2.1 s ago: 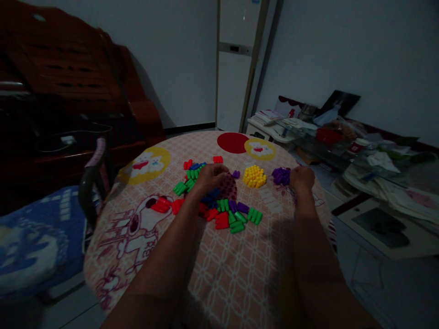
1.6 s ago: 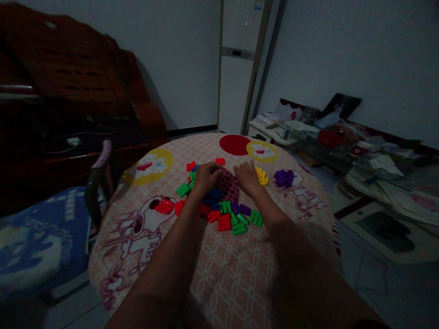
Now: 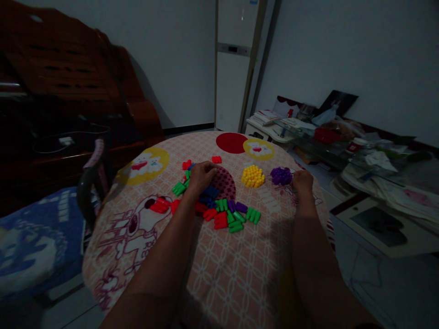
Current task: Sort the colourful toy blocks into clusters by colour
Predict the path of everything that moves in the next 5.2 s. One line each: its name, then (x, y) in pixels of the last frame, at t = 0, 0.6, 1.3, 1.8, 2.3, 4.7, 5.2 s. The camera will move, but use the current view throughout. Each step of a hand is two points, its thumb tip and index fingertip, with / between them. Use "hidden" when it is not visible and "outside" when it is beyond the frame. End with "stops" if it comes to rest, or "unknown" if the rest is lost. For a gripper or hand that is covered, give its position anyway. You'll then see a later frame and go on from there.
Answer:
purple toy block: (241, 207) (239, 205) (287, 173) (284, 174) (285, 174) hidden hidden
left hand: (216, 170)/(218, 169) (210, 168)/(212, 166) (210, 168)/(212, 167) (210, 168)/(212, 167) (207, 168)/(210, 166) (207, 168)/(209, 167) (190, 164)/(192, 162)
right hand: (297, 174)/(292, 176) (241, 212)/(239, 208) (290, 180)/(287, 177) (287, 181)/(286, 180) (289, 176)/(288, 177) (294, 180)/(290, 186) (276, 171)/(274, 177)

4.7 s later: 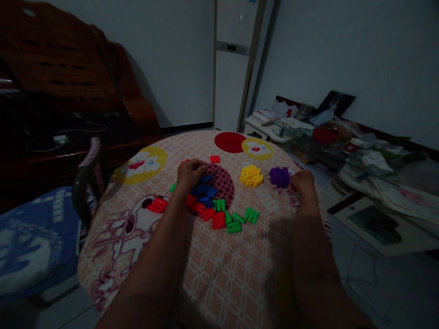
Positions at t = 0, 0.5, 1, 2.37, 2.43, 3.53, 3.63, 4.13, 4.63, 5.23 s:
green toy block: (251, 216) (251, 216) (251, 216) (228, 213) (227, 213) (301, 199) stops
green toy block: (219, 205) (219, 205) (219, 205) (214, 202) (214, 201) (268, 201) (279, 200) (293, 195) stops
left hand: (205, 168)/(207, 166) (188, 164)/(190, 162) (163, 164)/(162, 161) (208, 202)/(218, 193) (212, 203)/(219, 195) (267, 207)/(269, 192) (280, 207)/(283, 193) (296, 202)/(296, 188) (292, 201)/(292, 188) (290, 204)/(292, 191)
right hand: (292, 180)/(288, 186) (274, 171)/(272, 176) (257, 195)/(260, 199) (237, 215)/(228, 204) (232, 217)/(223, 207) (291, 199)/(296, 192) (297, 199)/(298, 197) (301, 201)/(297, 199) (301, 203)/(298, 196) (301, 204)/(296, 193)

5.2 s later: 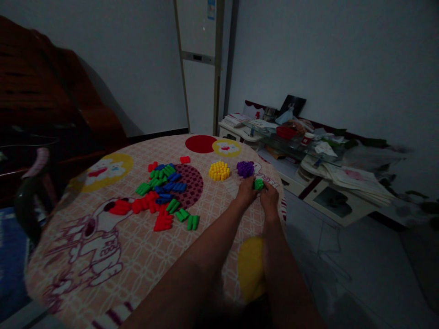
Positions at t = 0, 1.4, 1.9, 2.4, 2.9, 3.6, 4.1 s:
green toy block: hidden (183, 164) (252, 184) (255, 184) hidden hidden hidden
green toy block: hidden hidden (157, 175) (157, 175) (157, 175) (159, 170) (245, 182)
left hand: (255, 192)/(256, 180) (182, 166)/(183, 164) (251, 189)/(251, 184) (255, 193)/(254, 185) (248, 189)/(249, 177) (163, 169)/(164, 168) (244, 185)/(244, 181)

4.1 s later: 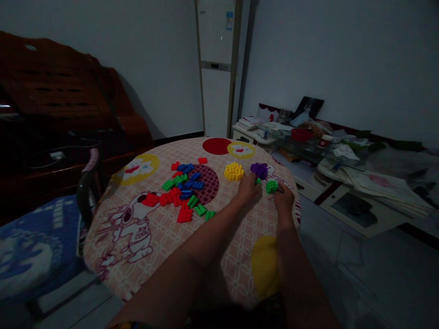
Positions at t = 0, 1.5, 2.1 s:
green toy block: (177, 181) (178, 181) (251, 189)
left hand: (258, 185)/(258, 181) (182, 183)/(177, 181) (249, 186)/(251, 183)

